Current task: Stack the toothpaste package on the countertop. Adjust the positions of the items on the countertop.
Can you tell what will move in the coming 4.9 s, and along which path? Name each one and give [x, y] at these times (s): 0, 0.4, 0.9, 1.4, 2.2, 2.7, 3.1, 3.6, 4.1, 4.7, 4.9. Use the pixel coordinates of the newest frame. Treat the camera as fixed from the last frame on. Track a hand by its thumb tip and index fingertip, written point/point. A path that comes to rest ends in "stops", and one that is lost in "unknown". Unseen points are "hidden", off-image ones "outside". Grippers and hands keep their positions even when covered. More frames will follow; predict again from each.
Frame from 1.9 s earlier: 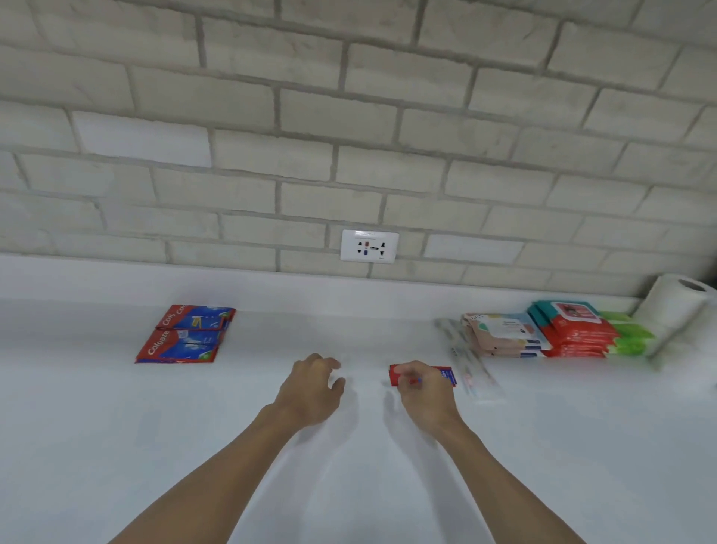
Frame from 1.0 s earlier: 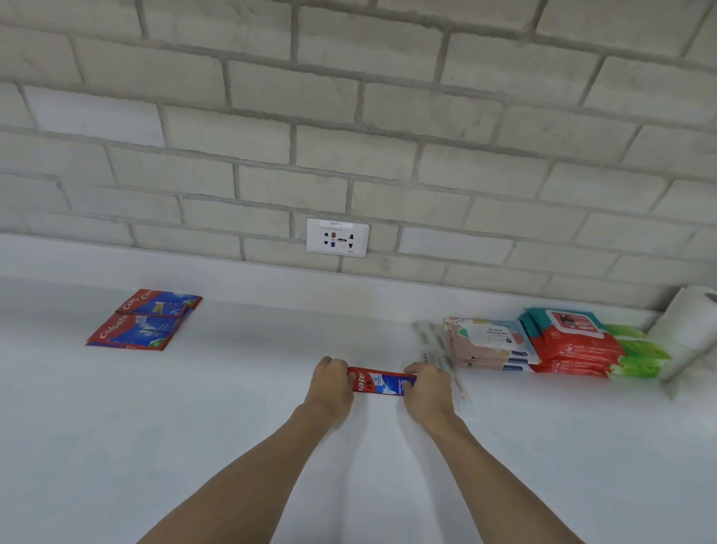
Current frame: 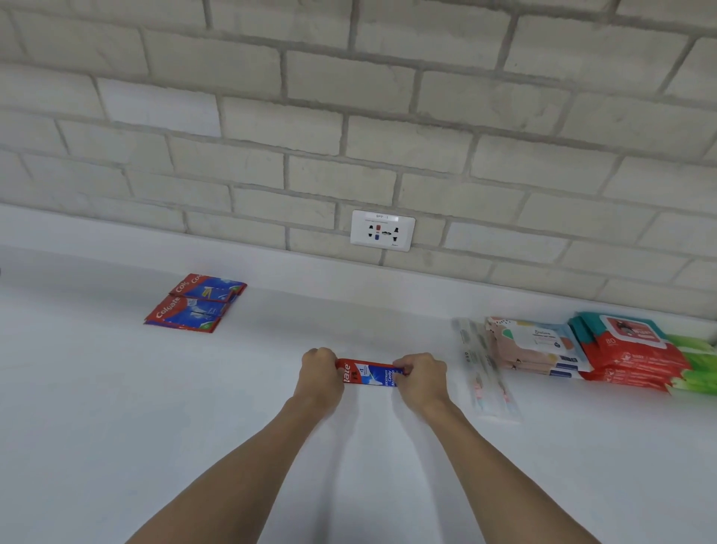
small red and blue toothpaste sachet: [369, 374] [320, 370] [252, 364] [198, 354] [188, 343] [183, 340] [170, 341] stops
clear-wrapped toothbrushes: [485, 368] [485, 368] [485, 368] [485, 368] [485, 368] [485, 368] [485, 368] [485, 368] [485, 368] [480, 358] [473, 359]
left hand: [334, 362]/[335, 365] [288, 358]/[285, 357] [216, 353]/[211, 351] [160, 344]/[158, 336] [142, 327]/[143, 327] [162, 324]/[157, 309] [283, 344]/[284, 331] [416, 367]/[418, 359] [469, 390]/[457, 370] [480, 375]/[479, 363] [474, 375]/[471, 365]
right hand: [396, 367]/[398, 361] [347, 367]/[351, 357] [273, 366]/[279, 353] [207, 355]/[223, 339] [182, 344]/[200, 329] [214, 361]/[213, 353] [327, 375]/[315, 371] [473, 402]/[459, 396] [506, 391]/[499, 380] [497, 378]/[488, 365] [495, 380]/[483, 370]

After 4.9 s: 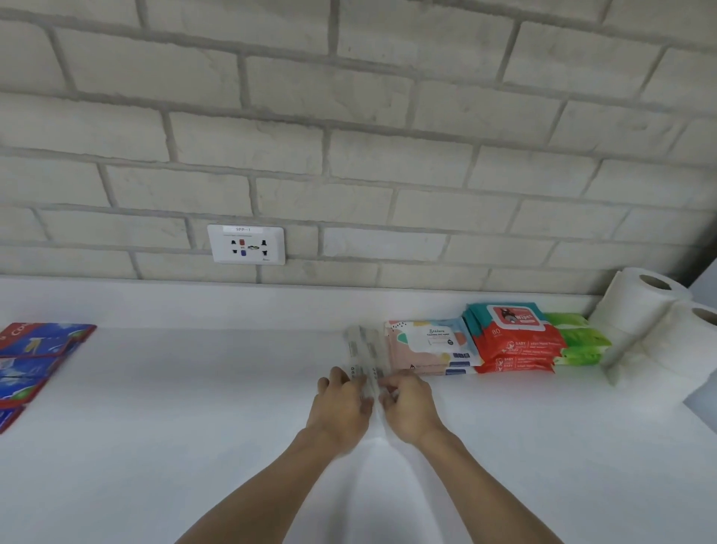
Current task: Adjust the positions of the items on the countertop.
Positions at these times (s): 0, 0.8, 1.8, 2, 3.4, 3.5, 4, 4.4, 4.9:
clear-wrapped toothbrushes: [369, 374] [281, 379] [161, 378] [153, 379] [145, 379] stops
left hand: [368, 393]/[368, 380] [273, 397]/[277, 380] [133, 397]/[145, 370] [125, 396]/[139, 370] [264, 397]/[270, 364] [302, 395]/[304, 365] [400, 376]/[390, 353] [412, 353]/[394, 336] [402, 346]/[403, 338]
right hand: [392, 394]/[382, 383] [296, 392]/[291, 385] [157, 395]/[162, 392] [147, 392]/[149, 390] [318, 412]/[310, 402] [360, 408]/[353, 398] [461, 375]/[474, 362] [458, 372]/[469, 354] [462, 366]/[459, 348]

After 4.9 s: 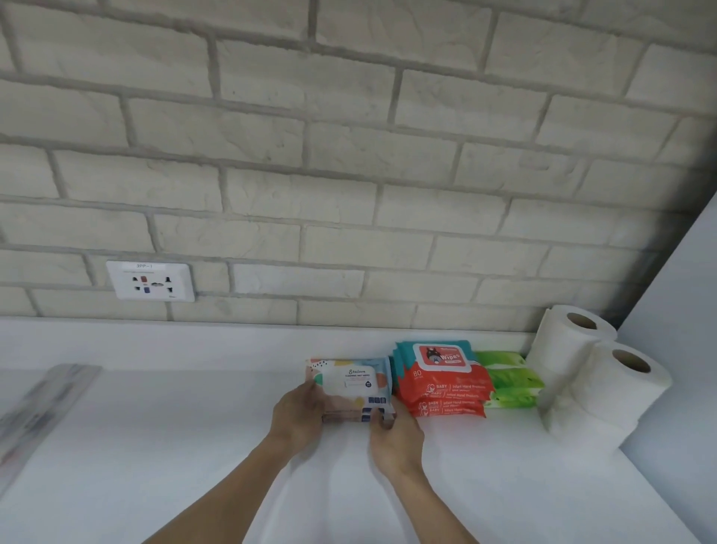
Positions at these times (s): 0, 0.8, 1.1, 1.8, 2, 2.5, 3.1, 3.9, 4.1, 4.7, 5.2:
stack of pastel wipes packs: [351, 388] [290, 388] [254, 388] [207, 387] [206, 389] [193, 388] [186, 389] stops
stack of red and teal wipes packs: [443, 378] [443, 378] [443, 378] [443, 378] [443, 378] [443, 378] [443, 378] [437, 378] [435, 378] [433, 378] [422, 378]
left hand: [313, 390]/[319, 381] [243, 397]/[258, 400] [205, 397]/[223, 384] [143, 396]/[159, 377] [142, 406]/[153, 377] [129, 405]/[121, 377] [246, 428]/[240, 395] [417, 382]/[384, 376] [423, 372]/[385, 370] [421, 357]/[409, 355] [409, 358]/[399, 354]
right hand: [376, 412]/[378, 392] [320, 405]/[315, 406] [279, 405]/[277, 404] [221, 404]/[225, 398] [220, 406]/[222, 401] [226, 420]/[235, 411] [331, 444]/[327, 433] [481, 396]/[490, 390] [475, 397]/[481, 386] [474, 378]/[470, 370] [455, 380]/[450, 379]

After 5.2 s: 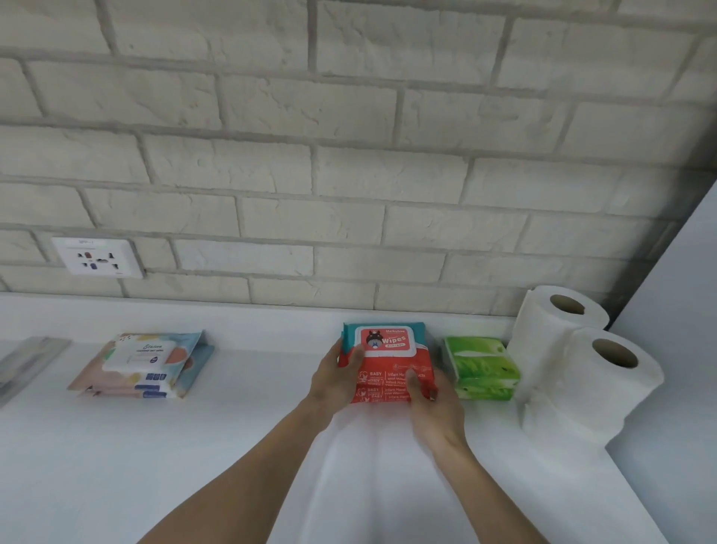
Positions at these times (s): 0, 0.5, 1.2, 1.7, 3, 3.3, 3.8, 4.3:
stack of red and teal wipes packs: [387, 362] [345, 359] [290, 356] [288, 357] [294, 359] stops
green tissue pack: [481, 367] [481, 367] [481, 367] [481, 367] [480, 367] [477, 366] [444, 367] [437, 365]
left hand: [362, 341]/[357, 336] [320, 340]/[318, 336] [263, 336]/[262, 335] [245, 333]/[230, 329] [461, 371]/[442, 350] [456, 369]/[443, 347] [423, 370]/[413, 350] [411, 367]/[394, 352]
right hand: [409, 366]/[410, 364] [361, 363]/[370, 364] [303, 359]/[321, 355] [318, 363]/[349, 360] [486, 385]/[522, 374] [488, 389]/[515, 373] [459, 387]/[474, 371] [445, 389]/[472, 368]

